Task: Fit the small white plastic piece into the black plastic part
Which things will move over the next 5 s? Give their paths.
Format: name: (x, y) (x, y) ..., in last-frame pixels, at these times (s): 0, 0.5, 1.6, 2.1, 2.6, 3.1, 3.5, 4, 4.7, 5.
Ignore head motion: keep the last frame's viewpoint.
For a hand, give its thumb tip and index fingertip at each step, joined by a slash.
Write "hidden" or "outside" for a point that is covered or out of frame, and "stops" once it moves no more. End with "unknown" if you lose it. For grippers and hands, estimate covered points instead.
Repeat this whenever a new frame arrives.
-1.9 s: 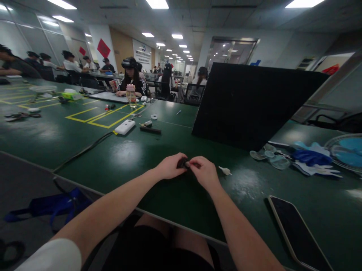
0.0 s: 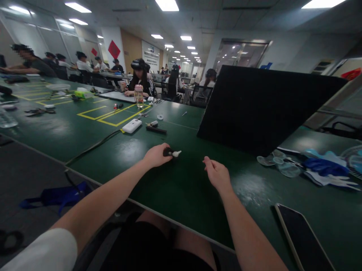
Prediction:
black plastic part: (168, 152) (137, 144) (164, 140) (198, 159) (174, 153) (181, 163) (182, 162) (182, 162) stops
white plastic spindle piece: (176, 154) (142, 143) (163, 151) (169, 163) (179, 182) (195, 214) (195, 214) (195, 214) (209, 214) (189, 174)
left hand: (170, 158)/(169, 149) (138, 148)/(136, 140) (164, 139)/(163, 136) (197, 150)/(196, 150) (178, 157)/(176, 148) (184, 170)/(186, 159) (184, 167)/(184, 157) (184, 169)/(186, 157) (180, 165)/(182, 155) (180, 164)/(182, 154)
right hand: (204, 158)/(201, 166) (199, 164)/(198, 168) (198, 165)/(199, 168) (198, 170)/(197, 167) (189, 170)/(189, 169) (188, 164)/(186, 164) (190, 160)/(188, 162) (189, 162)/(186, 158) (208, 205)/(208, 200) (197, 178)/(197, 174)

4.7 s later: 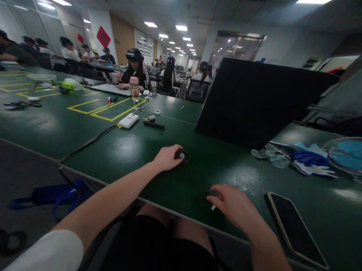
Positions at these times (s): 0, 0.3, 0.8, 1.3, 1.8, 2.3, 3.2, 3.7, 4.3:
black plastic part: (182, 155) (180, 154) (181, 153) (179, 152) (179, 155) (179, 156) (130, 137) (119, 129) (153, 139)
white plastic spindle piece: (215, 205) (193, 167) (192, 155) (197, 161) (190, 158) (189, 158) (136, 138) (134, 142) (134, 142)
small white round washer: (182, 156) (181, 154) (180, 153) (179, 152) (180, 156) (182, 157) (127, 149) (134, 153) (134, 153)
left hand: (181, 159)/(183, 149) (181, 158)/(182, 148) (180, 156)/(181, 147) (178, 157)/(180, 146) (181, 161)/(181, 152) (181, 161)/(181, 151) (131, 142)/(133, 133) (122, 134)/(120, 124) (155, 141)/(151, 134)
right hand: (209, 196)/(209, 191) (197, 171)/(197, 167) (191, 162)/(192, 157) (193, 161)/(192, 157) (190, 156)/(187, 157) (201, 151)/(201, 152) (193, 163)/(196, 168) stops

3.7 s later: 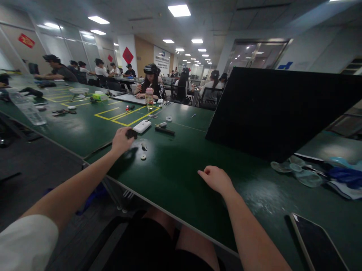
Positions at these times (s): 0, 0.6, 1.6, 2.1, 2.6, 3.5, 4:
black plastic part: (132, 134) (161, 145) (178, 146) (187, 160) (190, 162) (188, 163) (188, 165)
white plastic spindle piece: (144, 147) (144, 147) (144, 147) hidden hidden (201, 163) (196, 168)
small white round washer: (143, 157) (143, 157) (143, 157) (198, 171) (192, 166) stops
left hand: (134, 138)/(133, 130) (163, 147)/(160, 140) (180, 148)/(176, 141) (184, 163)/(186, 153) (188, 171)/(191, 160) stops
right hand: (199, 173)/(203, 177) (199, 173)/(202, 178) (192, 179)/(193, 166) (197, 169)/(196, 172) (195, 162)/(196, 158) (204, 164)/(203, 164) (200, 165)/(204, 164)

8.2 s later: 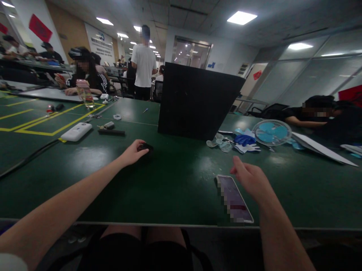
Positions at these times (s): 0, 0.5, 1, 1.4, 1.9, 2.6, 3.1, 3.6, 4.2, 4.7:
black plastic part: (145, 148) (130, 144) (134, 149) (139, 153) (138, 160) (140, 159) (139, 159) (139, 158) (137, 158) (133, 155)
white plastic spindle piece: hidden hidden hidden hidden hidden (158, 157) (157, 155) (146, 156) (146, 157) (143, 155)
small white round washer: hidden (136, 164) (144, 160) (150, 157) (142, 160) (142, 159) (142, 159) (143, 158) (141, 158) (138, 156)
left hand: (147, 152)/(146, 143) (131, 142)/(129, 140) (135, 145)/(133, 145) (139, 158)/(139, 147) (140, 167)/(141, 156) (140, 165)/(138, 154) (140, 164)/(139, 154) (141, 163)/(139, 153) (141, 163)/(139, 153) (135, 162)/(133, 151)
right hand: (231, 158)/(230, 175) (140, 159)/(149, 150) (129, 168)/(134, 165) (149, 156)/(149, 156) (143, 161)/(141, 160) (156, 158)/(157, 154) (155, 155)/(157, 151) (148, 154)/(147, 150) (167, 143)/(161, 144) (185, 145)/(172, 140)

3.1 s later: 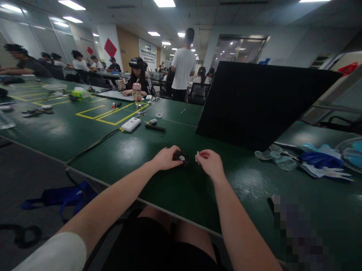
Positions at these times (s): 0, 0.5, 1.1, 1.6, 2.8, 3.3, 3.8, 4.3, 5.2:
black plastic part: (181, 157) (180, 156) (178, 156) (176, 153) (149, 136) (207, 169) (173, 142) (181, 156) (184, 158)
white plastic spindle piece: (197, 157) (188, 156) (187, 157) (184, 155) hidden hidden (203, 186) stops
small white round washer: (182, 158) (183, 158) (181, 157) (178, 154) (143, 151) (143, 151) (143, 151) (194, 163) (179, 179)
left hand: (182, 162)/(180, 152) (182, 162)/(181, 152) (183, 162)/(181, 152) (178, 159)/(176, 149) (149, 137)/(144, 133) (208, 175)/(206, 165) (173, 144)/(169, 140) (181, 161)/(181, 151) (182, 160)/(183, 151)
right hand: (196, 156)/(198, 153) (191, 154)/(190, 151) (214, 147)/(203, 146) (234, 153)/(215, 145) (231, 147)/(208, 145) (241, 150)/(216, 147) (193, 164)/(196, 154) (194, 164)/(194, 166) (188, 159)/(189, 158)

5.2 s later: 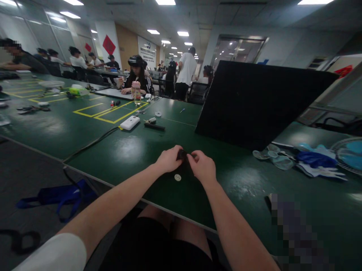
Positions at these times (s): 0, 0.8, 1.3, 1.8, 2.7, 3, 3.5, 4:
white plastic spindle piece: (202, 185) (202, 185) (202, 185) (199, 176) (193, 161) (191, 160) (188, 158) (185, 157)
small white round washer: (178, 178) (186, 176) (192, 173) (185, 156) (184, 158) stops
right hand: (188, 157)/(188, 157) (185, 176)/(189, 174) (190, 176)/(191, 171) (186, 160)/(185, 157) (191, 166)/(195, 165) (192, 163)/(194, 158) (194, 158)/(193, 157) (191, 156)/(190, 157)

